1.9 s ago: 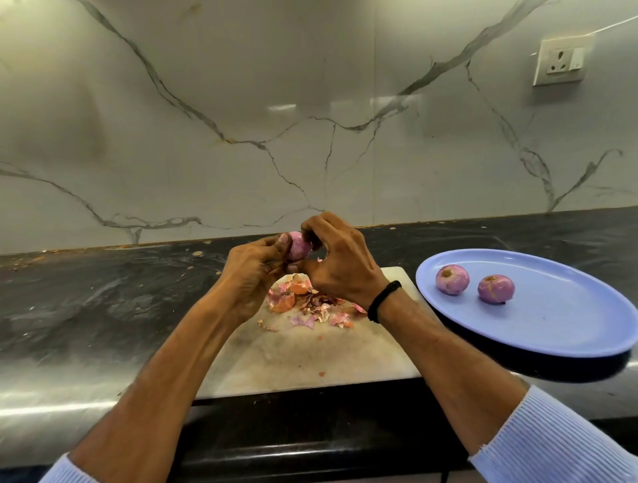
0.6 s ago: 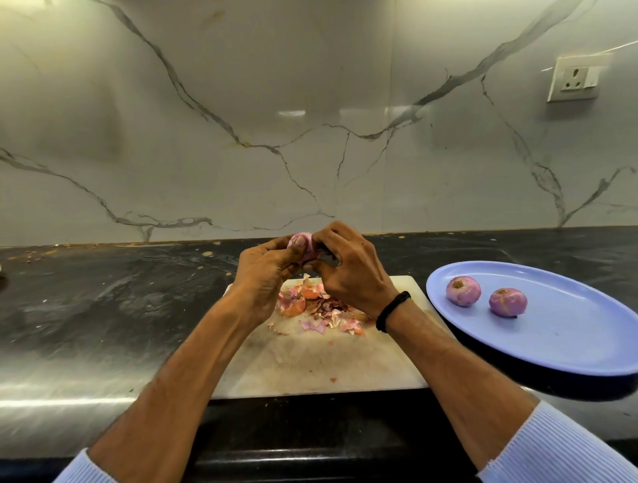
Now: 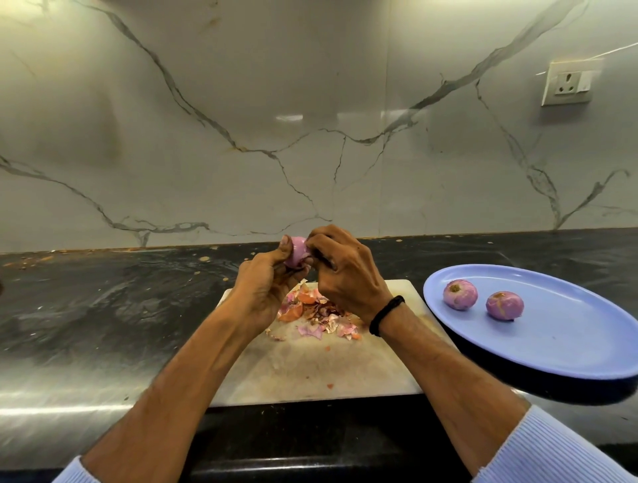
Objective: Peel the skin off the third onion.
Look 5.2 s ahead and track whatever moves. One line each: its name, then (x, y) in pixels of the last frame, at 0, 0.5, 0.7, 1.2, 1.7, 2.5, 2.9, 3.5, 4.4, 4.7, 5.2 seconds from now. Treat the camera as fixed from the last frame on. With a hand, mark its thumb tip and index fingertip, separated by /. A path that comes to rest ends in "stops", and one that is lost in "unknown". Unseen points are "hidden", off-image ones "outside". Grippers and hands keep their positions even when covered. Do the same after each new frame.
left hand: (290, 241)/(299, 252) (287, 239)/(302, 246) (279, 235)/(298, 246) (275, 243)/(300, 251) (277, 244)/(298, 250) (287, 236)/(306, 252) (285, 241)/(302, 255) (277, 255)/(293, 255) (286, 233)/(302, 246) (283, 231)/(301, 245) (290, 253)/(305, 250)
right hand: (319, 257)/(312, 252) (319, 246)/(317, 242) (324, 245)/(325, 246) (342, 236)/(345, 240) (338, 255)/(335, 241) (295, 273)/(307, 247) (301, 273)/(309, 253) (300, 260)/(308, 259) (292, 266)/(306, 238) (309, 247)/(308, 243) (326, 248)/(328, 241)

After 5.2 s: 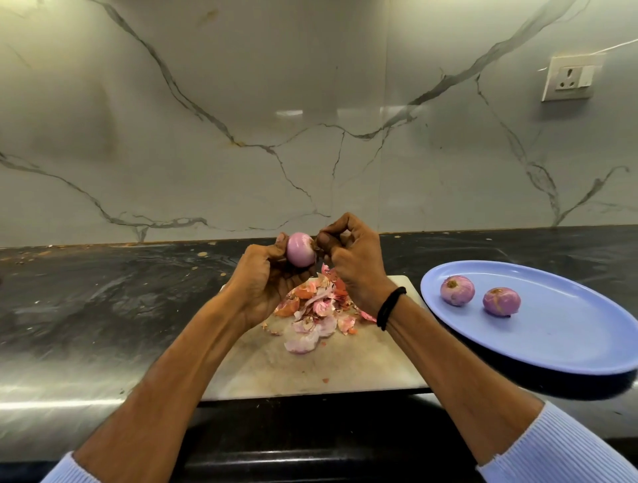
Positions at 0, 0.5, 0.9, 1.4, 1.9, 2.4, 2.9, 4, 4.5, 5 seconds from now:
purple onion: (301, 250) (286, 242) (292, 245) (296, 244) (299, 243) (294, 248) (293, 250) (288, 246) (300, 250) (291, 248)
left hand: (287, 249)/(302, 246) (270, 234)/(287, 237) (282, 227)/(296, 234) (297, 245)/(299, 229) (292, 234)/(302, 238) (280, 222)/(295, 248) (288, 229)/(301, 246) (277, 226)/(294, 238) (299, 239)/(305, 235) (271, 229)/(293, 240)
right hand: (324, 244)/(325, 237) (298, 250)/(304, 230) (304, 252)/(309, 239) (312, 254)/(314, 238) (316, 252)/(317, 237) (304, 257)/(303, 234) (303, 252)/(308, 247) (301, 248)/(303, 234) (316, 251)/(312, 252) (315, 247)/(310, 228)

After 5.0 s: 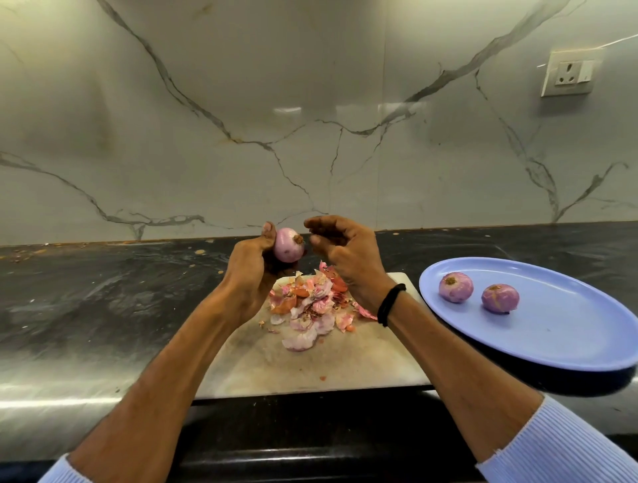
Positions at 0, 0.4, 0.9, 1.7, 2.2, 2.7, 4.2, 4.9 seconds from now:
left hand: (268, 225)/(291, 236) (267, 224)/(291, 237) (272, 229)/(297, 243) (276, 225)/(295, 240) (278, 222)/(299, 237) (271, 219)/(290, 235) (279, 221)/(288, 235) (292, 228)/(304, 243)
right hand: (313, 244)/(308, 224) (304, 243)/(301, 228) (309, 244)/(303, 240) (305, 239)/(305, 234) (324, 231)/(315, 232) (305, 238)/(303, 230) (329, 235)/(319, 226) (306, 238)/(304, 237)

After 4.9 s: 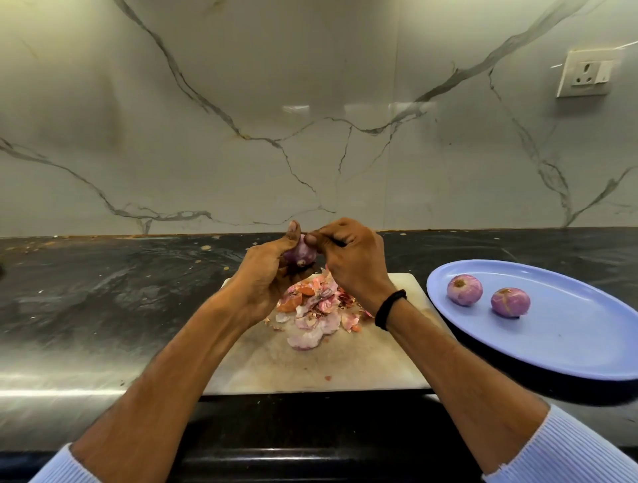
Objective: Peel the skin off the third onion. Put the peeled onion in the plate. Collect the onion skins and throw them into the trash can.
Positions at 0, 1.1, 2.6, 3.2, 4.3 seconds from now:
purple onion: (301, 251) (294, 244) (397, 241) (541, 303) (562, 302)
left hand: (298, 226)/(310, 241) (292, 227)/(295, 239) (314, 249)/(291, 227) (287, 250)/(278, 246) (237, 299)/(210, 305)
right hand: (312, 235)/(311, 235) (314, 242)/(313, 233) (408, 232)/(401, 239) (539, 288)/(557, 302) (350, 261)/(368, 283)

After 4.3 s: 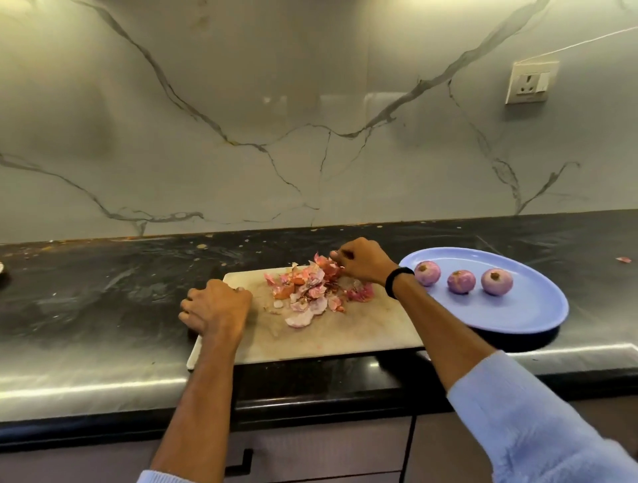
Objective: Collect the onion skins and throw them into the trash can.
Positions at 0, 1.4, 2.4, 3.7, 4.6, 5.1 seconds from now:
white cutting board: (304, 314) (299, 307) (297, 230) (275, 214) (145, 289) (153, 304)
left hand: (238, 291)/(215, 297) (214, 303)/(198, 308) (204, 233)/(194, 227) (172, 231)/(177, 217) (59, 349)/(54, 341) (99, 349)/(98, 376)
right hand: (332, 255)/(348, 272) (380, 277)/(386, 279) (380, 224)/(383, 224) (365, 205)/(373, 195) (210, 275)/(220, 270) (225, 287)/(232, 280)

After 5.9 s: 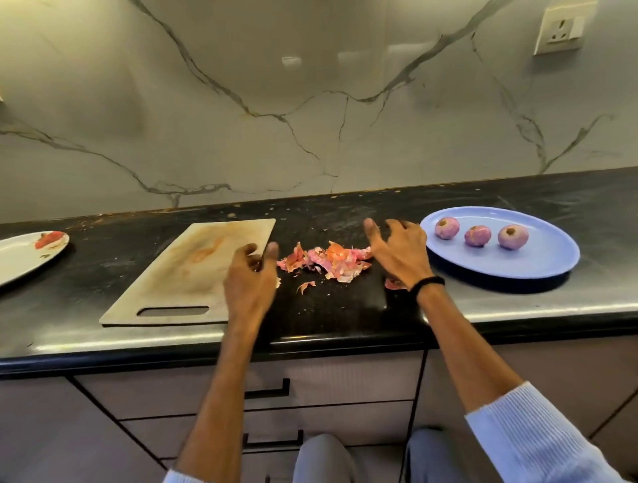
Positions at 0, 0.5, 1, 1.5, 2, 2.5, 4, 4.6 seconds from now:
pile of onion skins: (331, 262) (334, 265) (311, 263) (247, 317) outside outside hidden hidden
small onion skin scraps: hidden hidden hidden (313, 268) (313, 268) (313, 268) (313, 268) (300, 278)
left hand: (275, 243)/(255, 243) (315, 222)/(325, 246) (275, 250)/(310, 244) (199, 300)/(241, 274) outside outside (210, 312)/(252, 288) (277, 389)/(306, 371)
right hand: (368, 220)/(386, 224) (331, 224)/(327, 248) (328, 241)/(305, 249) (277, 277)/(247, 274) outside outside (304, 225)/(303, 241) (290, 271)/(287, 290)

